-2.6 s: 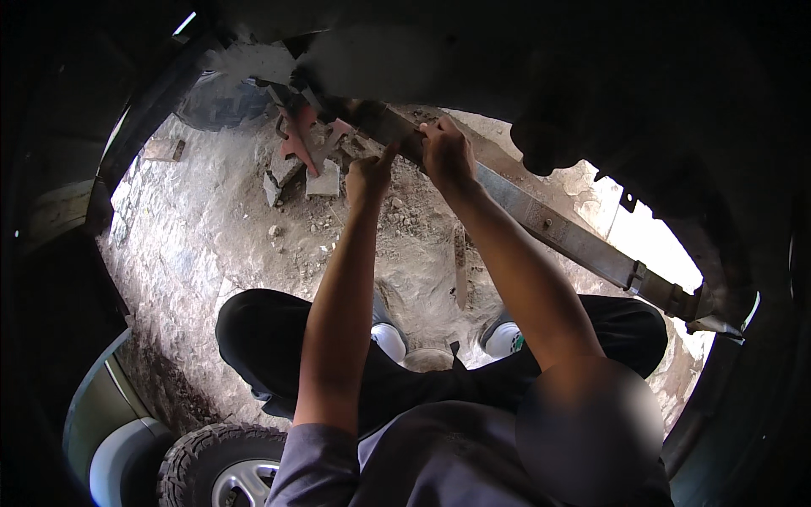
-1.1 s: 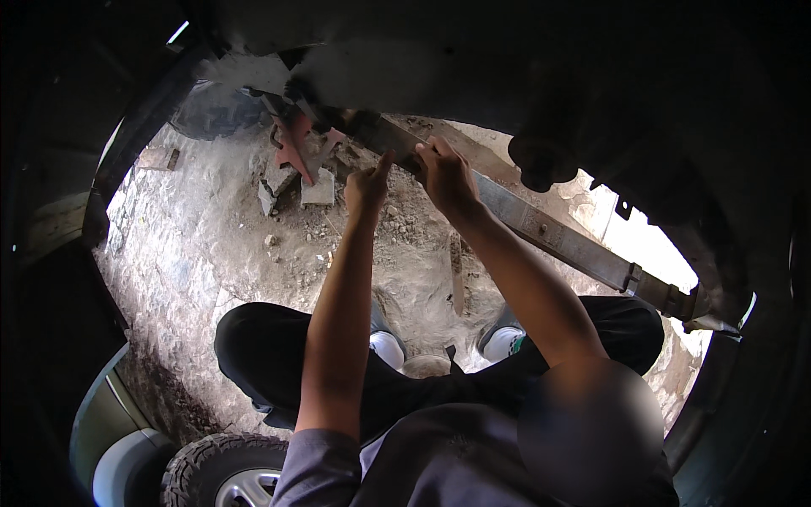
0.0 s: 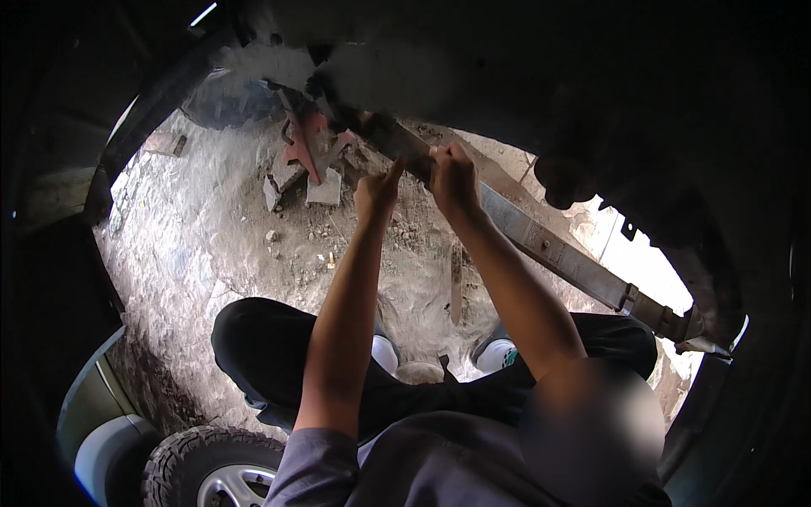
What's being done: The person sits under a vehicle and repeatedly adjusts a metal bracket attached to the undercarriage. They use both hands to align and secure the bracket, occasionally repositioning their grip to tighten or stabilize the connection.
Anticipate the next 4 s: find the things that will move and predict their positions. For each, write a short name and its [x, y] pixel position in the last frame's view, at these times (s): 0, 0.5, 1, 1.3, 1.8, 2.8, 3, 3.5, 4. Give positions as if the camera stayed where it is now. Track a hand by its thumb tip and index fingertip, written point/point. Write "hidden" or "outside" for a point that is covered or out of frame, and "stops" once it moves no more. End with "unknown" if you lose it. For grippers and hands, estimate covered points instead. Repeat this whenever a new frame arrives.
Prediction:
small dark piece of sandpaper: [428, 158] [424, 166] [422, 169] [421, 172] [422, 190] [423, 166] [414, 177] [415, 164] [426, 149]
right hand: [434, 163]/[432, 153] [429, 166]/[427, 162] [423, 171]/[423, 171] [423, 176]/[423, 176] [424, 196]/[423, 192] [427, 163]/[429, 164] [417, 181]/[417, 180] [427, 169]/[418, 155] [431, 155]/[429, 150]

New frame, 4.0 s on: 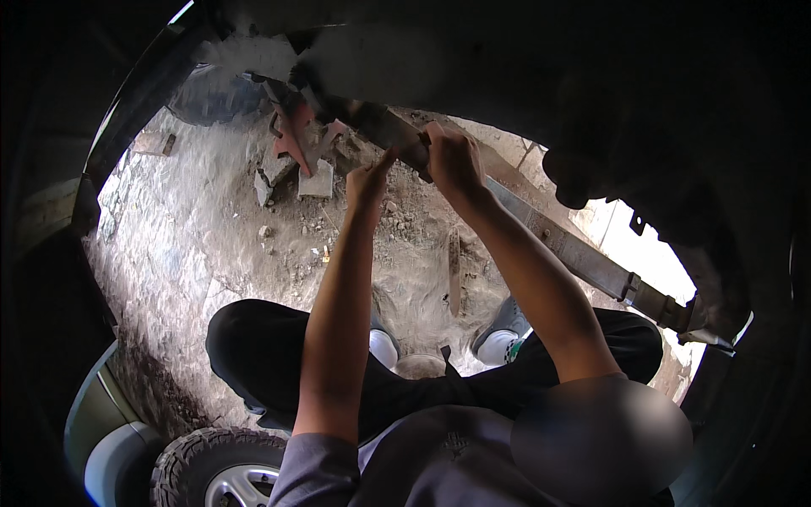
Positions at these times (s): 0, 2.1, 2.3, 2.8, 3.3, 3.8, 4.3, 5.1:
small dark piece of sandpaper: [423, 138] [398, 203] [427, 202] [402, 164] [407, 158] [408, 165] [403, 161] [402, 160]
left hand: [395, 150]/[383, 184] [388, 154]/[386, 184] [426, 188]/[425, 215] [416, 161]/[401, 162] [421, 153]/[374, 157] [424, 159]/[385, 161] stops
right hand: [428, 145]/[427, 140] [404, 214]/[407, 206] [424, 218]/[434, 201] [425, 230]/[420, 203] [433, 237]/[424, 212] [446, 248]/[434, 216] [446, 243]/[435, 212] [453, 234]/[448, 205]

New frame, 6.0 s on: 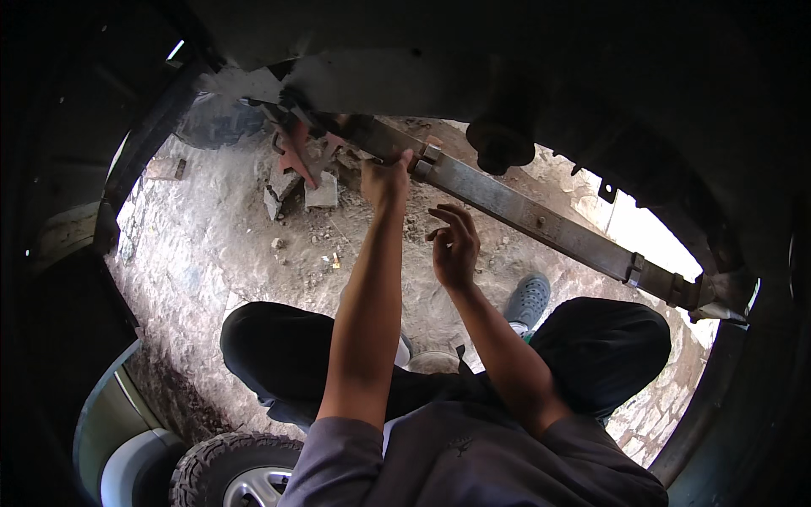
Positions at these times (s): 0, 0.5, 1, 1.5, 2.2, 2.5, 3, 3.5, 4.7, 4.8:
right hand: [445, 231]/[433, 211] [445, 236]/[438, 208] [446, 233]/[442, 199] [446, 235]/[439, 202] [445, 236]/[439, 203] [443, 246]/[438, 212] [442, 247]/[437, 216] [452, 250]/[451, 222] [445, 250]/[443, 225] [445, 250]/[442, 225]

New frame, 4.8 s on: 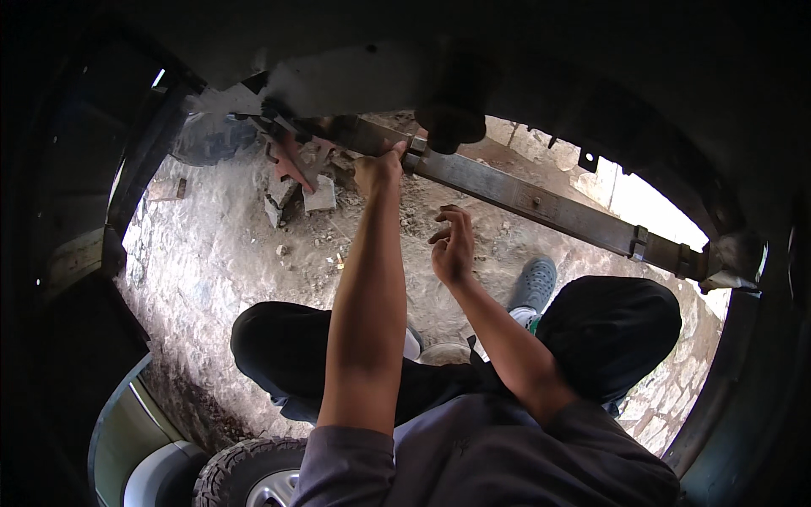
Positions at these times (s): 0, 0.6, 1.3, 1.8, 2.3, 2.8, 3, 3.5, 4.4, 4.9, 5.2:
small dark piece of sandpaper: [393, 148] [392, 154] [390, 156] [389, 156] [388, 153] [384, 152] [385, 164] [383, 202] [374, 132] hidden hidden
left hand: [401, 145]/[378, 159] [405, 149]/[383, 163] [399, 148]/[384, 158] [397, 150]/[386, 158] [397, 148]/[390, 155] [394, 147]/[381, 156] [396, 160]/[390, 170] [368, 195]/[378, 196] [382, 145]/[376, 136] [392, 170]/[391, 150] [385, 171]/[393, 155]
right hand: [445, 240]/[440, 215] [445, 239]/[439, 213] [441, 245]/[433, 220] [437, 245]/[431, 220] [438, 241]/[435, 213] [440, 245]/[433, 216] [440, 240]/[434, 212] [385, 212]/[394, 188] [399, 190]/[414, 158] [415, 197]/[430, 163] [426, 197]/[443, 161]

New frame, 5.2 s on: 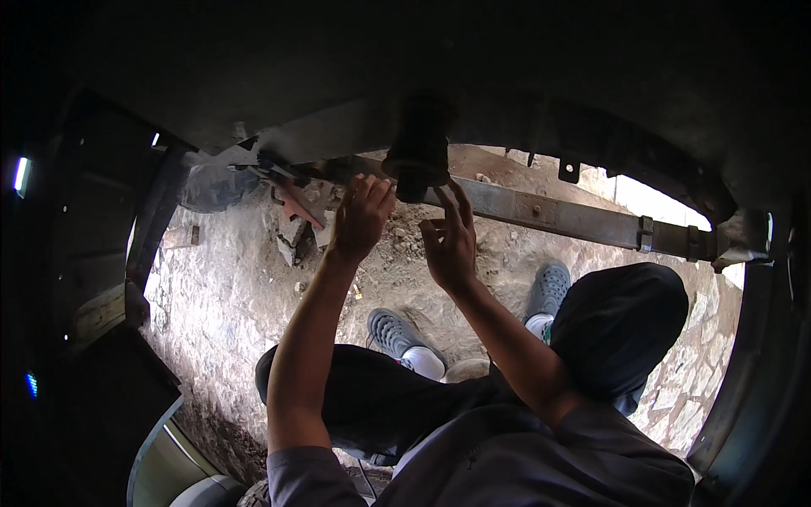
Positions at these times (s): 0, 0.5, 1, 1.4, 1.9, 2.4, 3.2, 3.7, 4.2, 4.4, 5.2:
small dark piece of sandpaper: hidden hidden hidden [387, 185] [384, 173] [375, 178] [380, 179] [372, 181] [374, 168] [383, 177] [364, 158]
left hand: [385, 204]/[390, 186] [387, 204]/[393, 194] [389, 196]/[391, 191] [393, 198]/[399, 186] [391, 188]/[394, 177] [384, 187]/[390, 176] [385, 190]/[384, 180] [380, 194]/[385, 179] [387, 187]/[387, 172] [393, 195]/[391, 177] [392, 181]/[391, 167]
right hand: [427, 224]/[438, 187] [426, 228]/[452, 175] [440, 240]/[461, 179] [445, 240]/[465, 180] [449, 244]/[465, 184] [450, 245]/[463, 186] [444, 247]/[455, 189] [449, 243]/[461, 188] [438, 249]/[446, 194] [441, 246]/[451, 192] [441, 255]/[436, 207]

